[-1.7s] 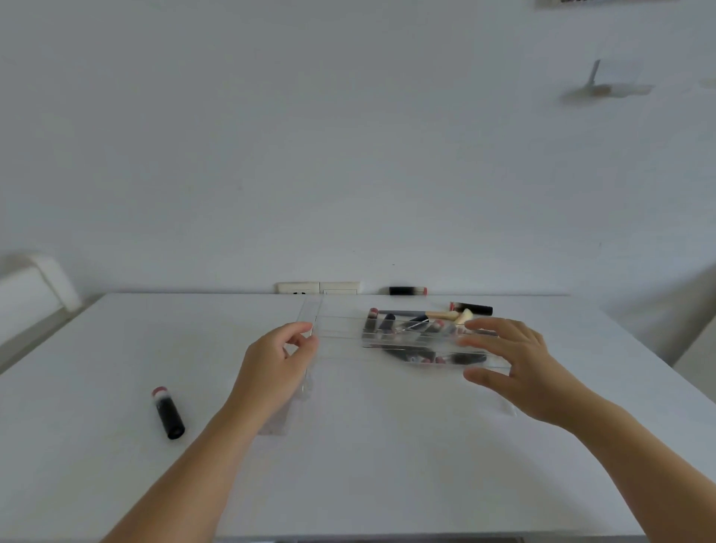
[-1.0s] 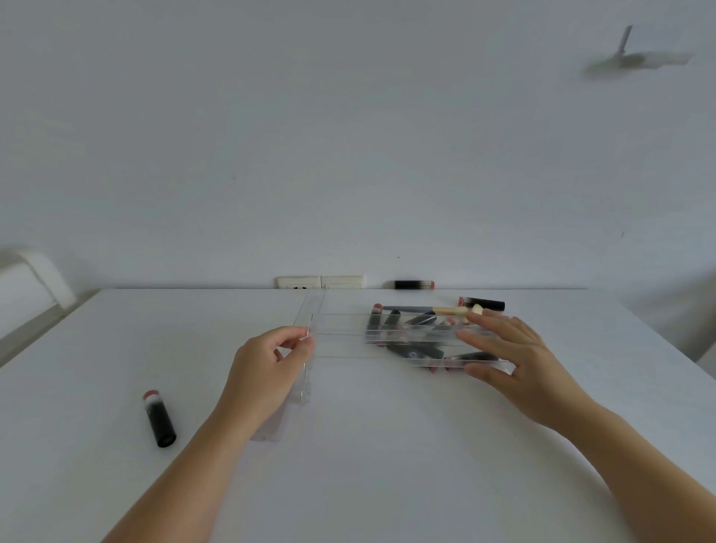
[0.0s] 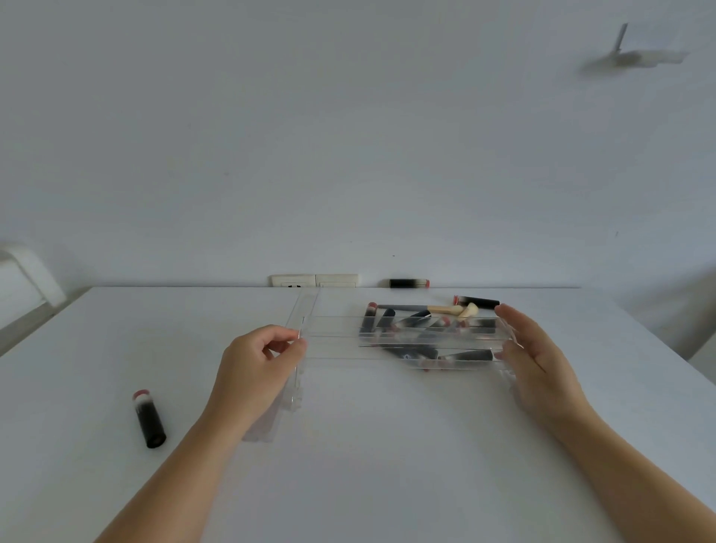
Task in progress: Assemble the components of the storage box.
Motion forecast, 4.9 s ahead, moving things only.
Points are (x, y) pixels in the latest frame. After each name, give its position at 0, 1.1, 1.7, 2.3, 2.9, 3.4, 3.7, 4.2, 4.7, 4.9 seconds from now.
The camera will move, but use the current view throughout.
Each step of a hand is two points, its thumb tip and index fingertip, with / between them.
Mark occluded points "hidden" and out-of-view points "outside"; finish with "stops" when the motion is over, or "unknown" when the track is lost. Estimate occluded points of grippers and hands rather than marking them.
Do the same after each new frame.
clear acrylic tiered storage rack: (403, 345) (402, 350) (402, 350) (404, 350) (404, 348) (418, 356) (412, 358) stops
left hand: (300, 339)/(303, 338) (300, 351)/(298, 346) (298, 355)/(295, 348) (304, 348)/(296, 346) (272, 381)/(266, 339) (346, 371)/(371, 334) (356, 388)/(377, 352) (355, 396)/(380, 362) (354, 402)/(380, 368) (352, 399)/(382, 379)
right hand: (506, 346)/(497, 306) (509, 353)/(496, 313) (506, 365)/(499, 314) (506, 364)/(503, 314) (513, 342)/(510, 315) (548, 323)/(511, 319) (539, 323)/(503, 320) (527, 329)/(504, 319) (504, 346)/(506, 320) (502, 344)/(509, 321)

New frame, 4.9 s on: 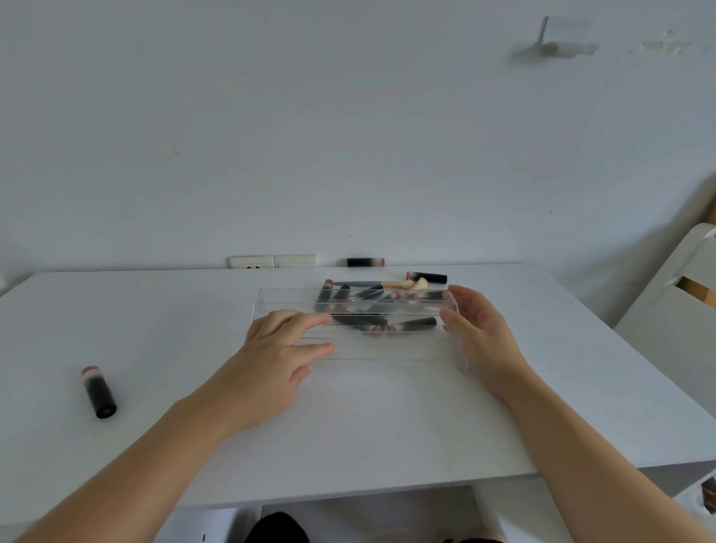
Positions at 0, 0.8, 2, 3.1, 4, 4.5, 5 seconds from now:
left hand: (304, 365)/(332, 345) (243, 323)/(241, 299) (254, 342)/(256, 345) (262, 352)/(249, 342) (268, 357)/(244, 346) (253, 358)/(245, 351) (260, 360)/(239, 354)
right hand: (441, 309)/(447, 288) (442, 313)/(445, 288) (454, 340)/(440, 326) (452, 332)/(445, 323) (452, 334)/(446, 329) (453, 333)/(447, 333) (453, 341)/(447, 337)

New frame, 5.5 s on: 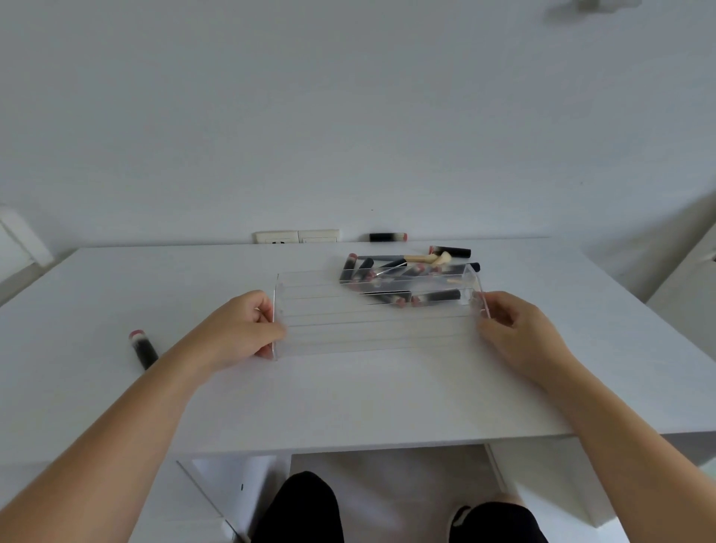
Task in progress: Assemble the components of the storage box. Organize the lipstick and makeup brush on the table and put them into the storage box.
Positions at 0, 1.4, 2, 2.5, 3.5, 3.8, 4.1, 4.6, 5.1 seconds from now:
black lipstick with pink end: (144, 350) (144, 350) (144, 350) (221, 316) (336, 263) (339, 273) (333, 271) (354, 234) (329, 243)
black lipstick with pink end: hidden hidden hidden (453, 270) (443, 271) (443, 272) (445, 272) (445, 268) (432, 271)
left hand: (278, 332)/(271, 328) (314, 333)/(312, 330) (315, 332)/(311, 327) (203, 300)/(175, 284) (359, 254)/(356, 246) (375, 266)/(353, 251) (360, 273)/(354, 262) (345, 253)/(347, 248) (330, 257)/(349, 236)
right hand: (477, 308)/(470, 308) (451, 318)/(453, 318) (450, 324)/(450, 309) (457, 261)/(455, 241) (454, 282)/(457, 269) (449, 285)/(446, 263) (449, 285)/(453, 264) (447, 283)/(465, 270) (445, 269)/(463, 269)

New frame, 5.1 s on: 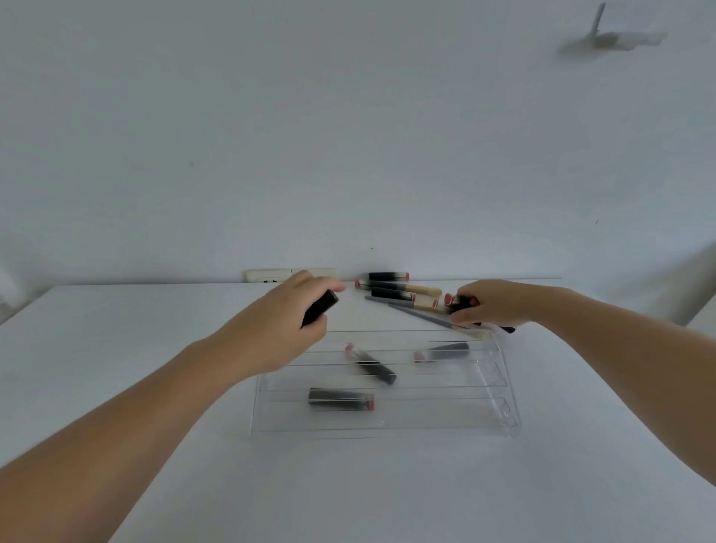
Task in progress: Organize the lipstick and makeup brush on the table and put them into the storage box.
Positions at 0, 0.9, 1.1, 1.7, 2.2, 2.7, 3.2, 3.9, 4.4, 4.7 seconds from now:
black lipstick with pink end: (319, 308) (342, 368) (305, 435) stops
black lipstick with pink end: (463, 301) (424, 340) (422, 340) (424, 339) (435, 338) (425, 354) stops
black lipstick with pink end: (442, 353) hidden hidden hidden hidden hidden hidden hidden (425, 325) (396, 303)
black lipstick with pink end: (341, 400) (341, 400) (341, 400) (341, 400) (341, 400) (341, 400) (341, 400) (341, 400) (328, 350) (322, 327)
black lipstick with pink end: (371, 365) (371, 365) (371, 365) (371, 365) (371, 365) (371, 365) (371, 365) (367, 374) (367, 355) (339, 327)
black lipstick with pink end: hidden (341, 348) (345, 345) (350, 346) (321, 384) stops
black lipstick with pink end: hidden hidden hidden hidden (317, 341) (289, 342) (268, 388) stops
black lipstick with pink end: (437, 326) (400, 347) (399, 345) (397, 348) (383, 371) stops
black lipstick with pink end: (503, 326) hidden hidden hidden (447, 345) (449, 369) stops
left hand: (323, 311)/(345, 287) (357, 372)/(360, 330) (354, 370)/(356, 330) (354, 359)/(355, 328) (345, 352)/(338, 324) (310, 326)/(320, 327) (366, 345)/(369, 339) (369, 375)/(373, 359) (354, 363)/(360, 346) (342, 350)/(325, 333)
right hand: (452, 317)/(471, 317) (397, 359)/(412, 336) (394, 352)/(411, 328) (404, 342)/(425, 342) (416, 337)/(431, 317) (447, 331)/(443, 324) (449, 338)/(438, 342) (469, 342)/(443, 352) (428, 335)/(435, 327) (402, 314)/(410, 308)

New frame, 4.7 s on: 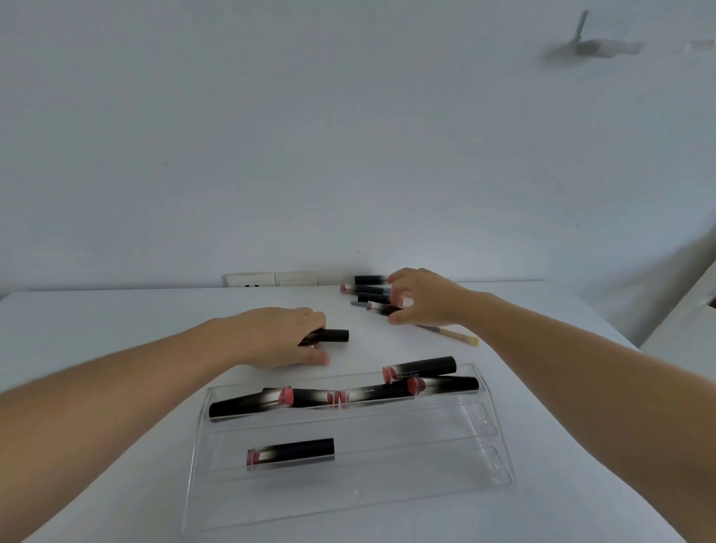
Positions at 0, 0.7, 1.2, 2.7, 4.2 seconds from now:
black lipstick with pink end: (384, 308) (373, 320) (367, 307) (372, 435) (372, 414)
black lipstick with pink end: (310, 339) (296, 338) (292, 335) hidden (274, 419)
black lipstick with pink end: (327, 336) (301, 321) (293, 321) (298, 538) hidden
black lipstick with pink end: (376, 299) (367, 307) (369, 298) (376, 424) (394, 431)
makeup brush with cream bristles: (407, 314) (416, 323) hidden hidden (416, 415)
left hand: (329, 358)/(311, 340) (318, 345)/(297, 338) (314, 340)/(284, 339) (313, 449)/(288, 417) (281, 409)/(283, 362)
right hand: (390, 319)/(398, 313) (387, 323)/(374, 307) (379, 314)/(374, 310) (372, 442)/(397, 421) (417, 330)/(418, 291)

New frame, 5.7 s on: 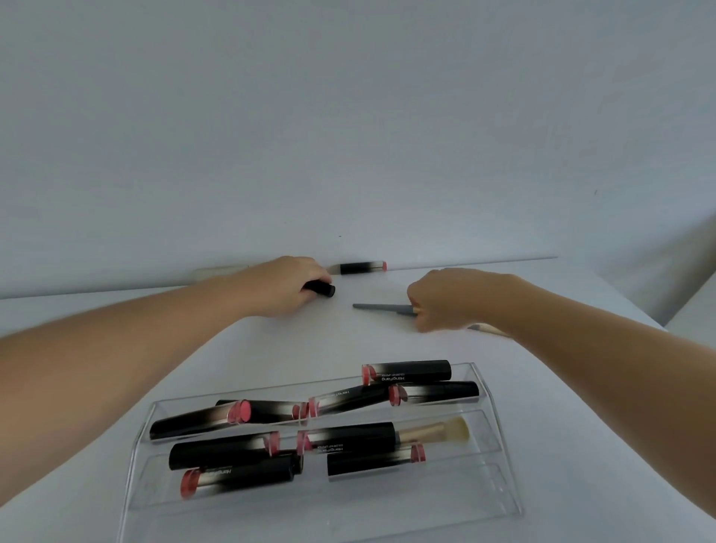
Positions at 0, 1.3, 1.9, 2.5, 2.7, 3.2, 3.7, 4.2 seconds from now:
black lipstick with pink end: (362, 268) (337, 236) (271, 460) (281, 509) stops
black lipstick with pink end: (200, 421) (200, 421) (200, 421) (200, 421) (200, 421) (200, 421) (229, 396) (189, 382)
black lipstick with pink end: (317, 287) (319, 234) (223, 477) (206, 534) outside outside stops
gray-handled makeup brush with wide bristles: (408, 310) (414, 263) (363, 471) (414, 509) (409, 521) (384, 540) stops
slim gray-handled makeup brush: (475, 326) (420, 270) (374, 473) (439, 509) (435, 522) outside stops
left hand: (313, 289)/(327, 283) (325, 240)/(313, 243) (225, 513)/(228, 476) outside/(221, 497) outside/(211, 492) (183, 485)/(194, 395) (250, 413)/(262, 400) (176, 374)/(188, 361)
right hand: (425, 314)/(438, 309) (409, 268)/(426, 282) (341, 440)/(356, 428) (345, 510)/(346, 478) (374, 505)/(329, 468) (424, 420)/(400, 401) (274, 394)/(271, 392) (269, 412)/(282, 405)

